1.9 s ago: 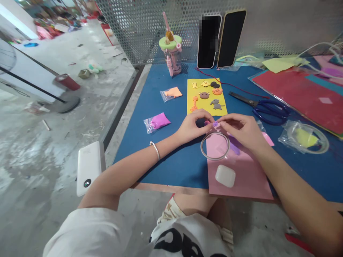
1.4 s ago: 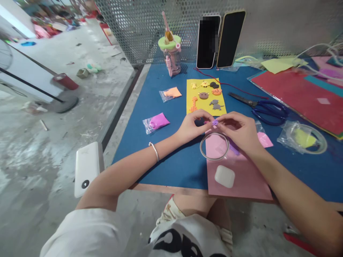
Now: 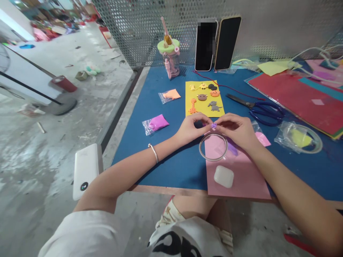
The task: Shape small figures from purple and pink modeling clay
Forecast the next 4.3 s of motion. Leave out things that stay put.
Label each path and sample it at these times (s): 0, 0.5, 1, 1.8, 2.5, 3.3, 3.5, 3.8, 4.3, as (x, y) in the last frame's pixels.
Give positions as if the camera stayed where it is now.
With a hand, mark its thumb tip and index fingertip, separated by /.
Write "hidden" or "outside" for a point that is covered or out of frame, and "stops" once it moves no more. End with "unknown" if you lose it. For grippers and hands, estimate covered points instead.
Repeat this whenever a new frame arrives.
left hand: (218, 128)/(213, 127) (216, 128)/(213, 127) (216, 129)/(213, 127) (206, 121)/(206, 122) (206, 122)/(207, 123) stops

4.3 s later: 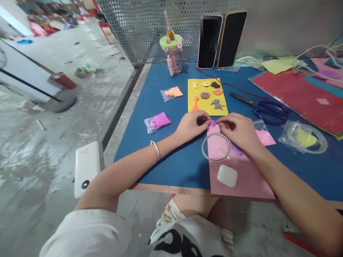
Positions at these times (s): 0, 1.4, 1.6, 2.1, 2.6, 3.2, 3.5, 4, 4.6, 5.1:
thin white tape roll: (216, 147) (216, 147) (216, 147) (217, 148) (201, 150) (202, 150) (202, 150) (203, 151) (201, 150) (205, 128)
bag of purple clay: (236, 150) (236, 150) (236, 150) (236, 150) (238, 154) (250, 150) (250, 150) (253, 142) (266, 123) (271, 119)
left hand: (209, 122)/(212, 123) (207, 121)/(209, 122) (207, 121)/(209, 122) (217, 139)/(217, 139) (202, 147)/(202, 146) (238, 145)/(231, 146) (233, 140)/(229, 143) (230, 127)/(232, 126) (203, 171)/(210, 135) (208, 145)/(209, 110)
right hand: (221, 126)/(216, 125) (223, 125)/(216, 121) (223, 125)/(215, 122) (236, 134)/(226, 123) (236, 165)/(221, 144) (234, 160)/(227, 141) (231, 158)/(226, 144) (234, 145)/(228, 123) (264, 118)/(262, 112) (254, 111)/(263, 110)

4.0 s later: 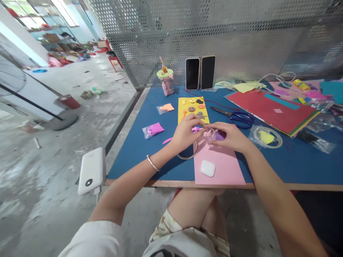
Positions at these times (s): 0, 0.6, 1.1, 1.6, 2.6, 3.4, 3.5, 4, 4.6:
thin white tape roll: (187, 148) (186, 149) (185, 130) (171, 112) (177, 114) (163, 106) (163, 105) (166, 103) (181, 114)
bag of purple clay: (215, 136) (235, 127) (240, 124) (247, 108) (210, 120) stops
blue-handled scissors: (232, 116) (232, 116) (231, 114) (249, 91) (199, 97) (192, 123) (191, 122) (195, 123) (195, 102)
left hand: (205, 129)/(206, 128) (189, 166)/(193, 137) (189, 143)/(189, 117) (162, 109)/(171, 126) (168, 113)/(175, 111) (168, 112)/(159, 104) (168, 113)/(159, 104) (171, 117)/(161, 107) (182, 128)/(180, 119)
right hand: (209, 142)/(204, 127) (234, 124)/(234, 120) (229, 119)/(237, 118) (241, 103)/(260, 93) (185, 107)/(193, 107) (203, 118)/(200, 132) (204, 117)/(200, 138) (207, 112)/(201, 119) (182, 113)/(190, 112)

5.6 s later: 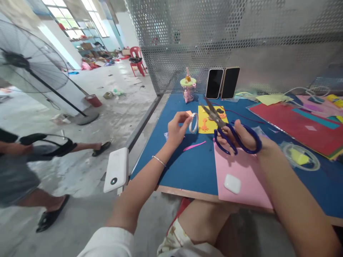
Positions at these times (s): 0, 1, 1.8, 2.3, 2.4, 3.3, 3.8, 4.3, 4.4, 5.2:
small purple and pink clay figure: (217, 141) (217, 141) hidden hidden hidden (218, 140) (221, 141) (229, 137) stops
thin white tape roll: (194, 124) (197, 129) (196, 133) (193, 134) (193, 134) (191, 131) stops
blue-handled scissors: (223, 126) (228, 135) (217, 135) (215, 130) (216, 128) (248, 130) stops
small strip of white tape: hidden hidden hidden hidden hidden (205, 130) (211, 137) hidden hidden hidden
left hand: (192, 119)/(189, 118) (197, 125)/(195, 123) (196, 124)/(194, 123) (197, 125)/(195, 125) (202, 131)/(200, 129) (205, 131)/(203, 130) (212, 137)/(209, 135) (219, 140)/(218, 139) (221, 142)/(219, 141) (220, 143)/(220, 141)
right hand: (232, 122)/(226, 142) (231, 125)/(233, 149) (221, 123)/(226, 149) (216, 123)/(219, 141) (218, 119)/(220, 138) (217, 145)/(215, 138) (222, 142)/(219, 140) (229, 135)/(228, 135) (231, 134)/(229, 133) (227, 132)/(227, 132)

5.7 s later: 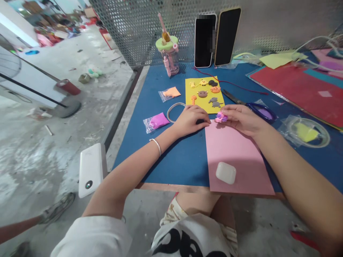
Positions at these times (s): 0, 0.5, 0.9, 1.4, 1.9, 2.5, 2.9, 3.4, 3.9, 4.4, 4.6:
small purple and pink clay figure: (221, 118) (221, 118) (222, 117) (221, 117) (222, 117) (222, 118) (222, 118) (223, 118) (216, 124) (208, 123) (207, 124)
small strip of white tape: hidden hidden hidden (211, 119) (210, 120) (210, 120) (210, 119) (209, 117) (196, 123) hidden hidden
left hand: (210, 125)/(211, 124) (207, 129)/(212, 123) (206, 133)/(212, 124) (207, 123)/(211, 121) (205, 123)/(205, 124) (206, 122)/(205, 122) (205, 122)/(204, 123) (203, 117)/(203, 117) (193, 124)/(197, 119) (197, 125)/(202, 119) (197, 125)/(203, 120)
right hand: (221, 112)/(221, 112) (221, 112)/(221, 112) (222, 111)/(221, 110) (223, 112)/(222, 110) (223, 113)/(222, 112) (224, 114)/(222, 112) (223, 113)/(222, 112) (223, 114)/(222, 111) (214, 119)/(216, 119) (210, 120)/(209, 121) (209, 119)/(210, 121)

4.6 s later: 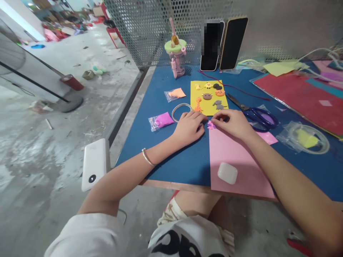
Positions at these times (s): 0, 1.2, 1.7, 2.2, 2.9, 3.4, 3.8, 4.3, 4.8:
small purple and pink clay figure: (211, 125) (210, 127) (212, 130) (213, 132) (212, 124) (211, 123) (212, 122) stops
left hand: (201, 126)/(207, 121) (200, 125)/(211, 123) (200, 126)/(211, 126) (200, 126)/(211, 124) (199, 125)/(209, 121) (199, 125)/(209, 121) (206, 91)/(213, 83) (205, 67)/(208, 51) (201, 69)/(206, 55)
right hand: (213, 121)/(213, 122) (215, 126)/(212, 125) (216, 128)/(212, 125) (216, 128)/(212, 126) (216, 120)/(213, 117) (216, 120)/(213, 118) (216, 118)/(213, 117) stops

